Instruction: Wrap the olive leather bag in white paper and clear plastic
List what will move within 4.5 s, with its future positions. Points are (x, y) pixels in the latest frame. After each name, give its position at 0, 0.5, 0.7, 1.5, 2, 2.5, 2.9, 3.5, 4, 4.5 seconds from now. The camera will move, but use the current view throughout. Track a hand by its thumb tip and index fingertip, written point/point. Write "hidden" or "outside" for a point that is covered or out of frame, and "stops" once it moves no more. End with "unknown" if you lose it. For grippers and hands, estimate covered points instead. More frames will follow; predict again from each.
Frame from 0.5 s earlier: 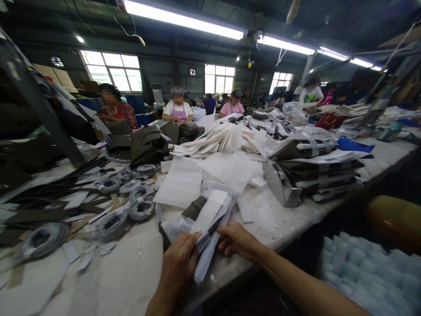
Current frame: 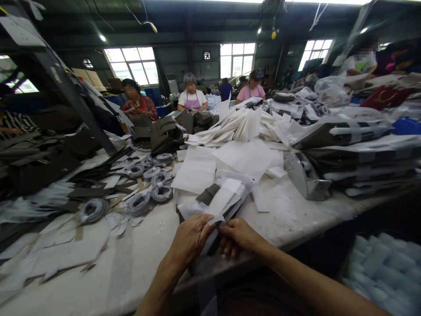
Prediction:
olive leather bag in white wrapping: (214, 205) (216, 206) (215, 204) (215, 205) (218, 202) (217, 211) (214, 211) (216, 212) (216, 216) (216, 216)
clear plastic band: (207, 276) (209, 286) (200, 287) (180, 289) (201, 253) (200, 263) (198, 267) (197, 271) (202, 285) (202, 289)
left hand: (214, 224)/(217, 219) (204, 242)/(210, 220) (197, 240)/(204, 219) (192, 232)/(196, 219) (192, 225)/(197, 212) (188, 240)/(196, 226) (188, 242)/(195, 230) (186, 241)/(193, 231) (185, 242)/(191, 236) (189, 246)/(190, 237)
right hand: (216, 227)/(221, 237) (214, 239)/(214, 246) (207, 237)/(208, 245) (187, 283)/(189, 285) (216, 273)/(204, 271) (212, 273)/(213, 283) (192, 214)/(183, 208) (186, 219)/(180, 208) (197, 235)/(189, 230) (199, 237)/(186, 230)

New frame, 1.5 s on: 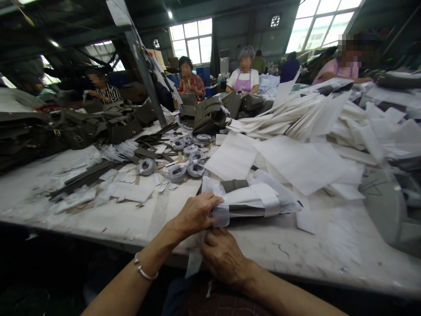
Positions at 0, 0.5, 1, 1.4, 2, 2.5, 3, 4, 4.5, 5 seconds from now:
olive leather bag in white wrapping: (245, 198) (247, 196) (241, 203) (236, 201) (237, 203) (236, 209) (236, 208) (234, 204) stops
clear plastic band: (197, 255) (222, 237) (221, 245) (217, 247) (216, 250) (217, 263) (217, 267) (216, 277) (214, 269) (216, 219)
left hand: (217, 214)/(223, 204) (218, 208)/(226, 198) (212, 219)/(222, 211) (212, 222)/(221, 214) (210, 220)/(218, 214) (209, 219)/(215, 217) (212, 225)/(215, 218) (212, 221)/(216, 220) (212, 219)/(218, 217) (208, 230)/(215, 219)
right hand: (203, 252)/(205, 255) (233, 261)/(222, 254) (231, 261)/(230, 270) (220, 198)/(213, 190) (213, 199)/(209, 188) (221, 219)/(214, 211) (222, 221)/(212, 210) (215, 258)/(207, 259) (215, 259)/(208, 265) (214, 218)/(203, 216)

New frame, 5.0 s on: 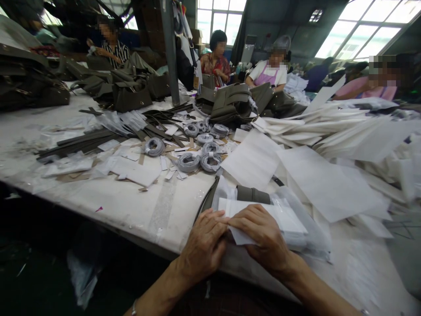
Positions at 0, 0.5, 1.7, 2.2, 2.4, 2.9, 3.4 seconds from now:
clear plastic band: (241, 232) (227, 210) (230, 207) (234, 202) stops
left hand: (224, 238)/(234, 228) (226, 229)/(231, 230) (235, 239)/(243, 225) (240, 235)/(244, 220) (239, 236)/(245, 222) (239, 234)/(246, 221) (237, 233)/(246, 219)
right hand: (239, 230)/(225, 225) (228, 211)/(229, 220) (229, 201)/(233, 204) (237, 199)/(240, 200) (297, 207)/(295, 212) outside outside

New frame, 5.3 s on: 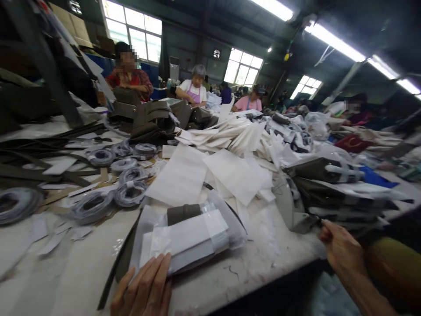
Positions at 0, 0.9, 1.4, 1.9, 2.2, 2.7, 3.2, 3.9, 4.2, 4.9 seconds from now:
olive leather bag in white wrapping: (183, 238) (183, 238) (183, 238) (183, 238) (183, 238) (183, 238) (183, 238) (183, 238) (191, 236) (193, 238)
clear plastic band: (160, 241) (167, 239) (162, 239) (167, 241) (166, 235) (169, 237) (169, 237) (169, 237) (169, 237) (173, 237)
left hand: (170, 278)/(171, 256) (167, 280)/(170, 258) (166, 283)/(170, 260) (166, 280)/(168, 257) (167, 280)/(169, 257) (168, 278)/(170, 256) (177, 271)/(178, 249) (200, 263)/(203, 237) (200, 263)/(203, 241) (180, 267)/(184, 248)

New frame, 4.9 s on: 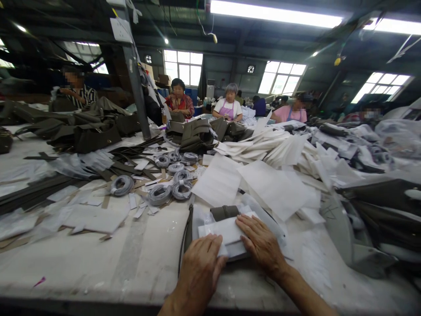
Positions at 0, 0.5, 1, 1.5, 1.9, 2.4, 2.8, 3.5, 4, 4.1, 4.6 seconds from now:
olive leather bag in white wrapping: (230, 234) (230, 237) (229, 239) (228, 238) (229, 240) (230, 239) (231, 238) (224, 226) stops
clear plastic band: (212, 232) (220, 256) (215, 250) (217, 252) (219, 254) (220, 251) (222, 256) (220, 244) hidden hidden hidden
left hand: (221, 252)/(224, 238) (230, 219)/(230, 208) (235, 201)/(228, 202) (245, 213)/(243, 200) (248, 215)/(247, 200) (247, 222)/(248, 207) (243, 235)/(245, 217) (194, 194)/(196, 189) (189, 196)/(191, 189) (192, 199)/(194, 188) (191, 204)/(194, 186)
right hand: (243, 235)/(235, 222) (248, 225)/(241, 216) (248, 225)/(238, 217) (253, 211)/(248, 207) (248, 216)/(243, 209) (247, 216)/(242, 210) (246, 217)/(242, 210) (246, 219)/(243, 211) (203, 203)/(198, 194) (206, 197)/(201, 184) (203, 199)/(199, 197)

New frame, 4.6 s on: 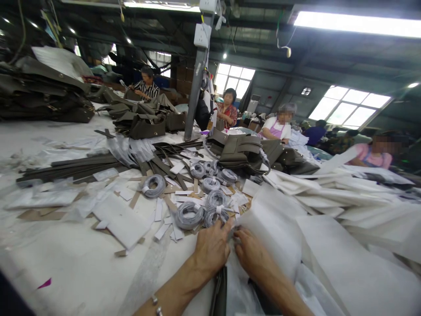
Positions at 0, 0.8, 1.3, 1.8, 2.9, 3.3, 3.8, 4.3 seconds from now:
coiled strap in plastic: (217, 220) (228, 220) (237, 223) (241, 234) (251, 239) (250, 239) (251, 241) (252, 242)
white foam sheet: (274, 228) (290, 238) (300, 224) stops
left hand: (224, 244)/(231, 219) (232, 231)/(226, 212) (232, 225)/(233, 219) (237, 253)/(241, 231) (243, 238)/(248, 225) (243, 237)/(247, 228) (251, 241)/(246, 228) (250, 239)/(247, 228)
right hand: (240, 245)/(234, 236) (249, 237)/(247, 251) (252, 230)/(250, 224) (249, 236)/(244, 227) (260, 237)/(254, 217) (257, 236)/(254, 218) (257, 238)/(250, 220) (257, 238)/(249, 228)

